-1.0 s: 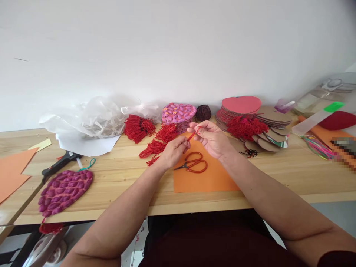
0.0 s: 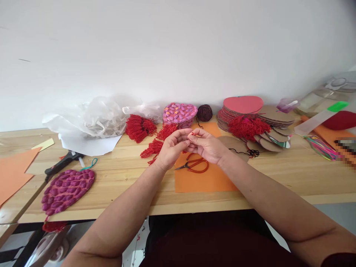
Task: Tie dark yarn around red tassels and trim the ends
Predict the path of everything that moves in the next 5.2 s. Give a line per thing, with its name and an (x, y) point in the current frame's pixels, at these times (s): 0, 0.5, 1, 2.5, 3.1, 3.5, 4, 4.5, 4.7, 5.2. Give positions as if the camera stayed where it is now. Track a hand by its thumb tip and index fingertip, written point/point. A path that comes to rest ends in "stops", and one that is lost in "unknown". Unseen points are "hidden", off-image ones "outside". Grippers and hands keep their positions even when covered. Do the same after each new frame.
short red thread: (191, 135) (192, 137) (191, 138) (193, 140) (188, 135) (185, 135) stops
dark yarn strand: (246, 153) (246, 153) (246, 153) (246, 153) (246, 153) (246, 153) (210, 145) (210, 144) (213, 142) (219, 157)
left hand: (192, 141)/(192, 132) (195, 140)/(194, 145) (193, 138)/(192, 143) (196, 142)/(194, 146) (188, 140)/(189, 142) (184, 138)/(185, 139) stops
right hand: (190, 136)/(193, 137) (193, 132)/(197, 133) (194, 132)/(198, 132) (192, 133)/(198, 134) (215, 114)/(219, 116) (209, 129)/(208, 131) (215, 142)/(211, 144) (217, 145)/(214, 146) (218, 142)/(216, 143) (225, 162)/(224, 164)

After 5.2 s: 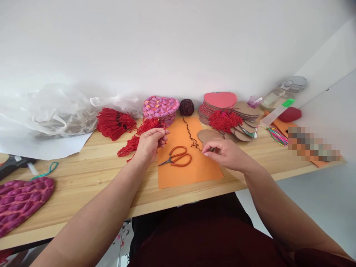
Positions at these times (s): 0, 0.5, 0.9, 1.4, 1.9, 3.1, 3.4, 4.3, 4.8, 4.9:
short red thread: (166, 129) (167, 130) (167, 130) (172, 132) (188, 143) stops
dark yarn strand: (200, 149) (208, 147) (212, 147) (224, 150) (194, 148) (187, 157) (189, 160) (232, 144) (244, 145) (246, 145)
left hand: (167, 133)/(168, 134) (168, 133)/(169, 134) (168, 132)/(169, 133) (173, 136)/(174, 137) (189, 148)/(188, 152) stops
right hand: (206, 153)/(205, 156) (243, 147)/(241, 149) (234, 146)/(234, 147) (251, 145)/(250, 148) (200, 142)/(201, 145) (187, 163)/(187, 155) (194, 161)/(195, 162) (316, 121)/(320, 134) outside outside

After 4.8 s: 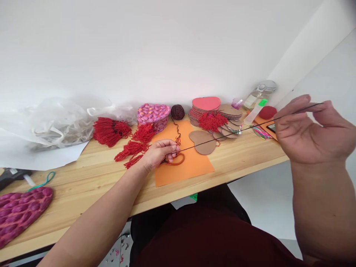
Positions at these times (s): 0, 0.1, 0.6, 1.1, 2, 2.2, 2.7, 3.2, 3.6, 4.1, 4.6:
short red thread: (178, 140) (178, 141) (170, 133) (163, 131) (161, 132) (162, 132) (163, 134) (165, 139) (168, 139) (164, 141) (164, 143)
dark yarn strand: (222, 137) (224, 137) (182, 139) (173, 144) (166, 139) (166, 139) (167, 140) (169, 146) (172, 146) (169, 151) (168, 152)
left hand: (180, 147)/(178, 150) (180, 147)/(179, 150) (172, 137)/(173, 140) (168, 134)/(165, 139) (165, 133)/(165, 138) (164, 134)/(165, 138) (165, 136)/(166, 141) (168, 141)/(168, 145) (170, 141)/(171, 144) (167, 139)/(169, 140) (168, 144)/(168, 144)
right hand: (315, 109)/(330, 104) (324, 100)/(332, 103) (191, 132)/(191, 135) (162, 132)/(165, 141) (162, 141)/(162, 141) (162, 142)/(165, 144) (168, 138)/(169, 140) (170, 138)/(168, 142) (171, 136)/(172, 138) (169, 143)/(165, 140) (169, 146)/(167, 146)

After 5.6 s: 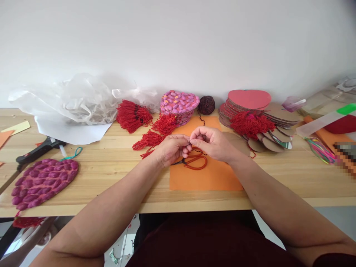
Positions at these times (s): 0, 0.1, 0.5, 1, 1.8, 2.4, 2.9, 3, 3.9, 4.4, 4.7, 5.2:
dark yarn strand: (194, 151) (194, 150) (193, 150) (198, 150) (201, 151) (199, 149) (197, 148) (197, 148) (197, 148) (196, 149) (196, 150) (193, 138)
right hand: (190, 141)/(192, 142) (190, 142)/(191, 140) (190, 141)/(191, 143) (190, 135)/(194, 137) (195, 133)/(198, 134) (195, 134)/(199, 137) (196, 137)/(198, 138) (196, 137)/(198, 138) (194, 136)/(195, 139) (195, 137)/(195, 139) (195, 137)/(196, 139) (194, 132)/(196, 135)

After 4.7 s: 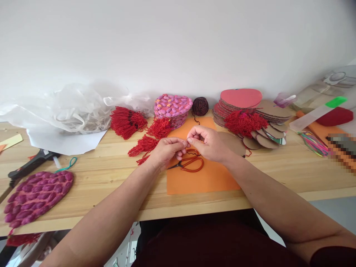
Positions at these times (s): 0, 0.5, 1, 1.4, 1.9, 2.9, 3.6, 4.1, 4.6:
short red thread: (187, 142) (185, 139) (180, 133) (181, 135) (187, 140) (191, 130) (186, 137) (181, 135) (177, 135)
dark yarn strand: (191, 152) (187, 140) (182, 145) (182, 145) (182, 144) (186, 142) (187, 142) (183, 138) (180, 140)
left hand: (191, 144)/(188, 147) (187, 142)/(185, 143) (181, 136)/(179, 139) (179, 140)/(180, 143) (185, 142)/(184, 145) (189, 142)/(185, 146) (189, 141)/(184, 144) (180, 136)/(179, 140) (173, 135)/(174, 138)
right hand: (190, 140)/(190, 142) (188, 135)/(190, 137) (187, 146)/(190, 146) (190, 145)/(188, 149) (186, 139)/(187, 137) (184, 135)/(187, 140) (185, 131)/(190, 138) (182, 138)/(185, 138) (182, 146)/(184, 147)

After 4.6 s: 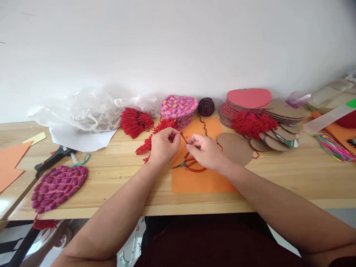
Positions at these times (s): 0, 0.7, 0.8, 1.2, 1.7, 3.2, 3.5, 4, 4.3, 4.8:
short red thread: (182, 135) (196, 145) (196, 142) (185, 133) (186, 137) (190, 135) (190, 135) (190, 135) (187, 134) (186, 137)
dark yarn strand: (185, 140) (197, 144) (196, 143) (184, 139) (186, 140) (190, 137) (191, 137) (192, 138) (190, 138) (186, 139)
left hand: (178, 136)/(179, 138) (192, 148)/(195, 151) (194, 146)/(194, 148) (181, 134)/(181, 136) (182, 138)/(185, 139) (188, 139)/(189, 138) (188, 139)/(189, 139) (186, 138)/(186, 138) (181, 135)/(181, 135) (182, 139)/(185, 140)
right hand: (186, 146)/(188, 147) (195, 134)/(198, 139) (193, 134)/(198, 138) (184, 145)/(190, 143) (191, 145)/(190, 148) (192, 134)/(195, 136) (191, 134)/(195, 136) (192, 131)/(195, 135) (191, 133)/(195, 137) (188, 145)/(188, 146)

